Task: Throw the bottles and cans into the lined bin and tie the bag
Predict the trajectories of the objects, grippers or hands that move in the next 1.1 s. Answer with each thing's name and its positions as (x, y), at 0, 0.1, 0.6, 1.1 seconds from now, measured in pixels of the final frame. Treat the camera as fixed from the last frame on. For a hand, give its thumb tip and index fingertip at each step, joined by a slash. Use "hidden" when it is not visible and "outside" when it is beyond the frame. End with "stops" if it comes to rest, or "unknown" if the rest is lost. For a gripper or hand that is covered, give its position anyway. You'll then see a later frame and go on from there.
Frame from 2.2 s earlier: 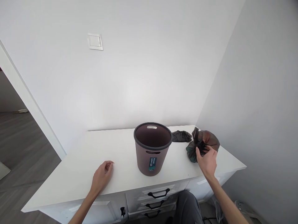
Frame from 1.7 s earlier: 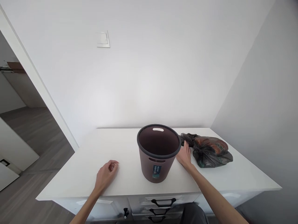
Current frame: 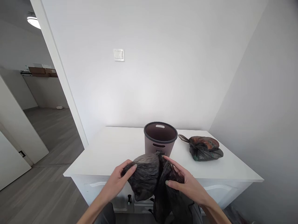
empty black bin liner: (158, 184) (155, 183) (142, 180) (148, 188)
left hand: (135, 165)/(136, 170) (127, 164)/(128, 167) (147, 189)/(141, 179) (133, 164)/(135, 167)
right hand: (169, 182)/(164, 157) (167, 184)/(162, 157) (151, 181)/(150, 153) (162, 169)/(159, 154)

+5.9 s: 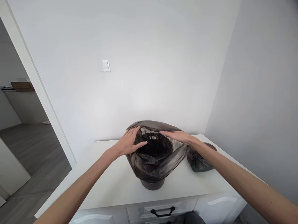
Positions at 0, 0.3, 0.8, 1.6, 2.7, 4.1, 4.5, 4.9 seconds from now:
mauve plastic waste bin: (153, 166) (153, 166) (153, 166) (151, 153) (180, 135) stops
empty black bin liner: (156, 151) (152, 153) (153, 157) (150, 147) (180, 129) stops
left hand: (145, 143)/(142, 127) (141, 148)/(137, 134) (135, 184)/(137, 158) (119, 185)/(120, 174) stops
right hand: (164, 129)/(162, 131) (164, 132)/(158, 141) (170, 163)/(169, 163) (152, 149)/(154, 150) (169, 151)/(164, 145) (166, 177)/(166, 167) unknown

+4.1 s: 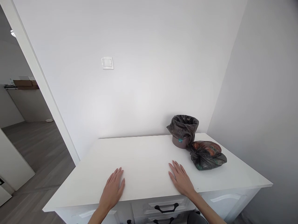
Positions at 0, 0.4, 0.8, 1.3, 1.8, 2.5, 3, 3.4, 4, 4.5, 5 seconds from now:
translucent dark rubbish bag: (207, 155) (207, 155) (207, 155) (207, 155) (207, 155) (207, 155) (207, 155) (207, 155) (204, 155) (206, 157) (193, 167)

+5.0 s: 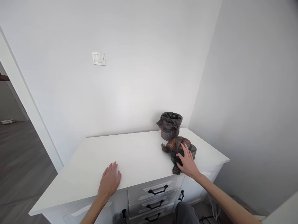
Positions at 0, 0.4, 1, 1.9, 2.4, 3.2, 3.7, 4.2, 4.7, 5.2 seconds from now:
translucent dark rubbish bag: (179, 152) (164, 151) (161, 149) (150, 151) (151, 152) (159, 151) (160, 152) (160, 157) (157, 167) (156, 167)
left hand: (118, 173)/(118, 165) (119, 172)/(119, 164) (120, 170)/(119, 162) (124, 170)/(125, 165) (145, 157)/(147, 158) (160, 154)/(155, 155) (154, 137)/(153, 142) (161, 164)/(162, 161) (145, 170)/(145, 170) (151, 167)/(157, 157)
right hand: (179, 161)/(178, 158) (168, 161)/(164, 157) (167, 159)/(164, 156) (158, 158)/(156, 158) (155, 155)/(154, 157) (170, 154)/(168, 152) (157, 160)/(157, 163) (172, 182)/(163, 174) (166, 174)/(163, 177) (169, 161)/(167, 161)

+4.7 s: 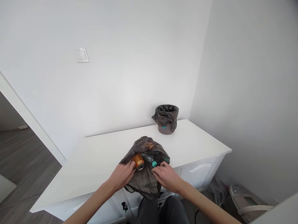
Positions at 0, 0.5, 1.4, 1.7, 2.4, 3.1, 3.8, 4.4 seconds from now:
translucent dark rubbish bag: (145, 166) (146, 165) (145, 171) (145, 170) (148, 163) (145, 177) (149, 169) (149, 169)
orange soda can: (138, 162) (139, 161) (74, 168) (76, 165) stops
clear bottle with teal cap: (149, 160) (149, 160) (150, 165) (151, 162) (141, 181) (93, 161) (95, 152) (95, 152)
orange soda can: hidden hidden hidden hidden hidden hidden (183, 185) (159, 185)
left hand: (133, 170)/(135, 170) (140, 166)/(146, 156) (80, 164)/(70, 164) (81, 167)/(62, 163) (147, 186)/(145, 166) (101, 156)/(93, 154) (113, 178)/(108, 170) (159, 194)/(152, 169)
right hand: (155, 174)/(152, 176) (160, 159)/(158, 158) (150, 166)/(152, 162) (154, 165)/(154, 160) (162, 189)/(157, 173) (147, 170)/(144, 161) (187, 195)/(185, 177) (184, 205)/(179, 170)

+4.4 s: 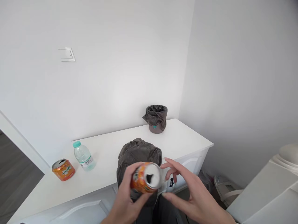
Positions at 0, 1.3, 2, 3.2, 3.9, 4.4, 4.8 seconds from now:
translucent dark rubbish bag: (139, 162) (143, 167) (147, 166) stops
orange soda can: (146, 178) (77, 171) stops
clear bottle with teal cap: hidden hidden (188, 170) (86, 163) (89, 157) stops
left hand: (146, 186)/(140, 164) (86, 171)/(72, 170) (171, 210)/(178, 204) (100, 163)/(90, 161) (112, 177)/(108, 170) (107, 164)/(104, 162) (115, 170)/(114, 166)
right hand: (167, 191)/(163, 162) (151, 155)/(151, 151) (192, 175)/(189, 170) (175, 154)/(176, 152) (175, 163)/(174, 162) (172, 169)/(171, 167) (166, 161)/(170, 152)

